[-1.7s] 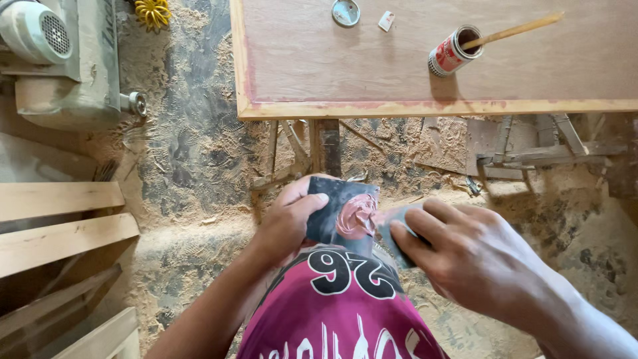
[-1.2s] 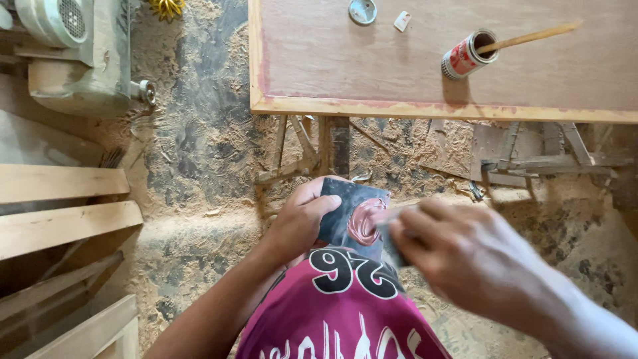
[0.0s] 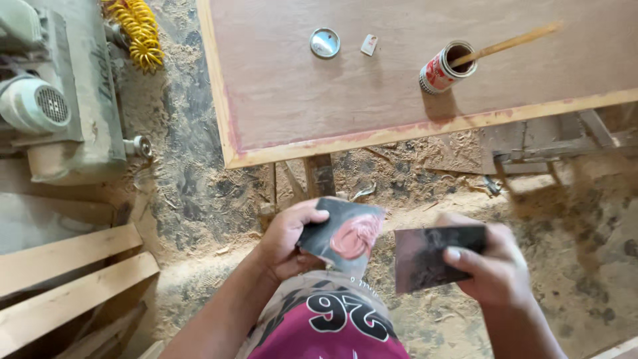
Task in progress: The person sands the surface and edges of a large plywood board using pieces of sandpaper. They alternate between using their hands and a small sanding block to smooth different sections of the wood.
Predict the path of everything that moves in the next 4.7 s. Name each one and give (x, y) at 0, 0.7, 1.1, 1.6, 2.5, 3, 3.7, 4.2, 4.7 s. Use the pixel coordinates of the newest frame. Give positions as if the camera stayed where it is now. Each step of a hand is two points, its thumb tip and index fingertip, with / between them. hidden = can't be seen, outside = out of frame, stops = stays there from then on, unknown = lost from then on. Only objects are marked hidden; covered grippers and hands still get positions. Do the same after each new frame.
metal scraper with a mound of pink putty: (341, 235) (304, 190) (248, 173) (222, 215) (238, 224) (255, 216) (222, 236) (232, 236) (250, 227)
dark metal putty spreader: (439, 257) (344, 181) (294, 195) (235, 150) (269, 149) (302, 155) (239, 148) (267, 155) (299, 147)
left hand: (323, 213)/(345, 205) (295, 175)/(303, 176) (233, 166)/(242, 162) (208, 211)/(217, 205) (224, 221)/(232, 217) (242, 210)/(250, 206) (208, 235)/(216, 228) (218, 234)/(226, 228) (236, 223)/(244, 217)
right hand: (453, 255)/(436, 248) (363, 192)/(337, 177) (303, 188)/(287, 191) (248, 152)/(236, 148) (280, 152)/(272, 144) (307, 152)/(298, 146) (244, 156)/(240, 150) (273, 156)/(266, 149) (305, 154)/(295, 143)

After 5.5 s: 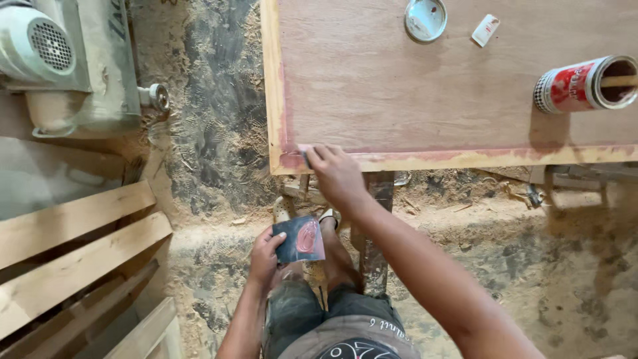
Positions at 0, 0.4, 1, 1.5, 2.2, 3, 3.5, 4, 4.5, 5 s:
metal scraper with a mound of pink putty: (298, 239) (275, 260) (258, 268) (261, 260) (361, 181) (317, 187) (310, 209) (330, 214) (327, 212) (309, 208)
dark metal putty spreader: (307, 155) (272, 179) (261, 203) (388, 167) (405, 194) (382, 167) (408, 161) (426, 172) (458, 154) (410, 154)
left hand: (282, 234)/(290, 227) (260, 258)/(265, 252) (244, 267)/(249, 260) (245, 256)/(254, 250) (347, 171)/(357, 167) (301, 182)/(308, 180) (294, 206)/(301, 201) (314, 205)/(321, 206) (312, 205)/(319, 204) (291, 204)/(297, 202)
right hand: (316, 160)/(309, 148) (285, 202)/(271, 176) (276, 204)/(251, 191) (387, 168)/(380, 170) (424, 210)/(404, 190) (387, 175)/(378, 161) (414, 169)/(405, 155) (431, 168)/(420, 163) (471, 154)/(462, 140) (403, 162)/(402, 150)

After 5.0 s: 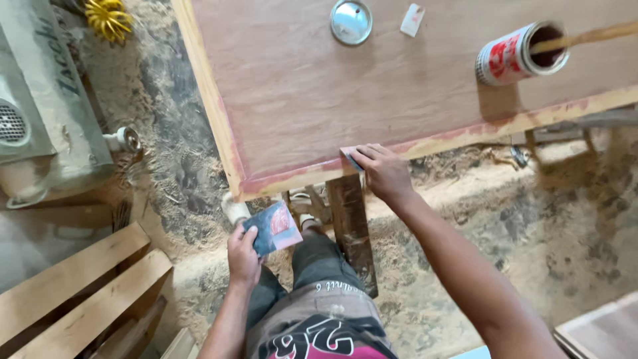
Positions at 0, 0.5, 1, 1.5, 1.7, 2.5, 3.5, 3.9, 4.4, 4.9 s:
metal scraper with a mound of pink putty: (272, 229) (244, 227) (236, 237) (230, 241) (219, 248) (180, 228) (198, 195) (179, 192) (152, 145) (137, 150)
dark metal putty spreader: (354, 159) (313, 185) (294, 181) (271, 189) (267, 201) (231, 228) (197, 234) (150, 238) (233, 194) (221, 184)
left hand: (253, 230)/(259, 226) (228, 223)/(237, 219) (221, 234)/(229, 226) (214, 239)/(223, 232) (203, 243)/(212, 235) (163, 221)/(171, 220) (198, 175)/(205, 182) (184, 169)/(191, 176) (141, 127)/(149, 133) (126, 133)/(130, 139)
right hand: (349, 167)/(345, 156) (317, 193)/(307, 178) (302, 186)/(290, 173) (276, 198)/(264, 186) (274, 201)/(265, 191) (236, 244)/(229, 221) (211, 250)/(194, 218) (167, 254)/(144, 225) (228, 205)/(238, 196) (219, 199)/(224, 185)

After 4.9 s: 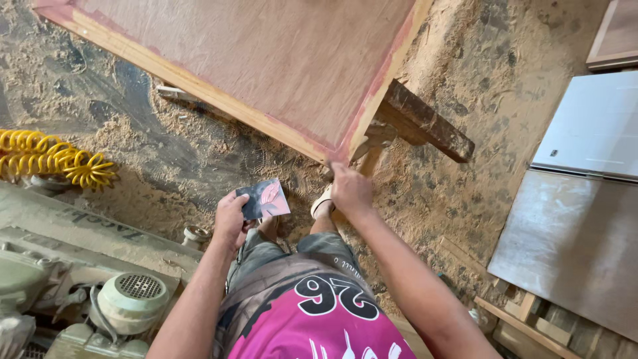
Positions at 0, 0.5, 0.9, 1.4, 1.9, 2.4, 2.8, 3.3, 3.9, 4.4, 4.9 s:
metal scraper with a mound of pink putty: (262, 199) (267, 205) (274, 204) (363, 186) (497, 191) outside outside outside outside outside outside
dark metal putty spreader: (332, 166) (358, 176) (359, 187) (420, 230) (476, 240) (573, 254) outside outside outside outside outside
left hand: (245, 196)/(252, 197) (251, 203)/(257, 202) (259, 197)/(265, 197) (350, 178)/(358, 178) (488, 176)/(496, 176) outside outside outside outside outside outside
right hand: (343, 174)/(333, 166) (359, 180)/(359, 177) (359, 192)/(355, 186) (417, 231)/(425, 212) (475, 245)/(468, 248) (583, 258)/(578, 251) outside outside outside outside outside

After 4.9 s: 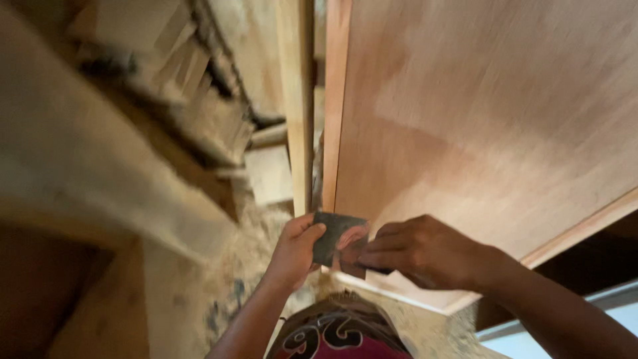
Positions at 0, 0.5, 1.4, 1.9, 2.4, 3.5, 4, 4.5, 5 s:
metal scraper with a mound of pink putty: (340, 242) (288, 127) (239, 108) (246, 120) (238, 134) (259, 128) (278, 117) (293, 122) (272, 123)
dark metal putty spreader: (367, 261) (359, 107) (322, 29) (322, 40) (324, 53) (334, 22) (289, 109) (271, 116) (314, 112)
left hand: (322, 225)/(336, 225) (269, 116)/(281, 114) (239, 86)/(252, 100) (245, 98)/(258, 110) (240, 112)/(249, 122) (253, 109)/(263, 116) (278, 100)/(285, 109) (294, 110)/(299, 121) (271, 101)/(281, 110)
right hand: (384, 266)/(358, 258) (361, 111)/(356, 100) (321, 41)/(327, 23) (320, 60)/(327, 36) (318, 78)/(326, 57) (328, 46)/(337, 25) (286, 116)/(295, 106) (271, 129)/(273, 112) (311, 118)/(318, 103)

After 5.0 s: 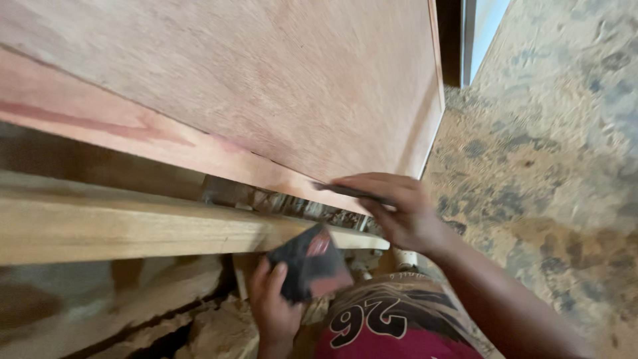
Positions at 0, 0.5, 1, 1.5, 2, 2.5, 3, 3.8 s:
metal scraper with a mound of pink putty: (309, 264) (281, 297) (278, 295) (284, 296) (286, 295) (290, 298) (285, 297) (308, 264)
dark metal putty spreader: (351, 192) (262, 164) (260, 158) (270, 175) (268, 174) (282, 191) (303, 174) (354, 225)
left hand: (278, 263)/(288, 250) (253, 299)/(267, 276) (250, 290)/(263, 274) (256, 294)/(270, 278) (257, 293)/(273, 279) (263, 296)/(278, 279) (257, 293)/(272, 276) (283, 263)/(295, 255)
right hand: (357, 199)/(342, 184) (284, 182)/(264, 155) (280, 173)/(261, 157) (295, 188)/(273, 172) (288, 183)/(258, 175) (304, 194)/(283, 182) (310, 181)/(295, 166) (368, 229)/(352, 217)

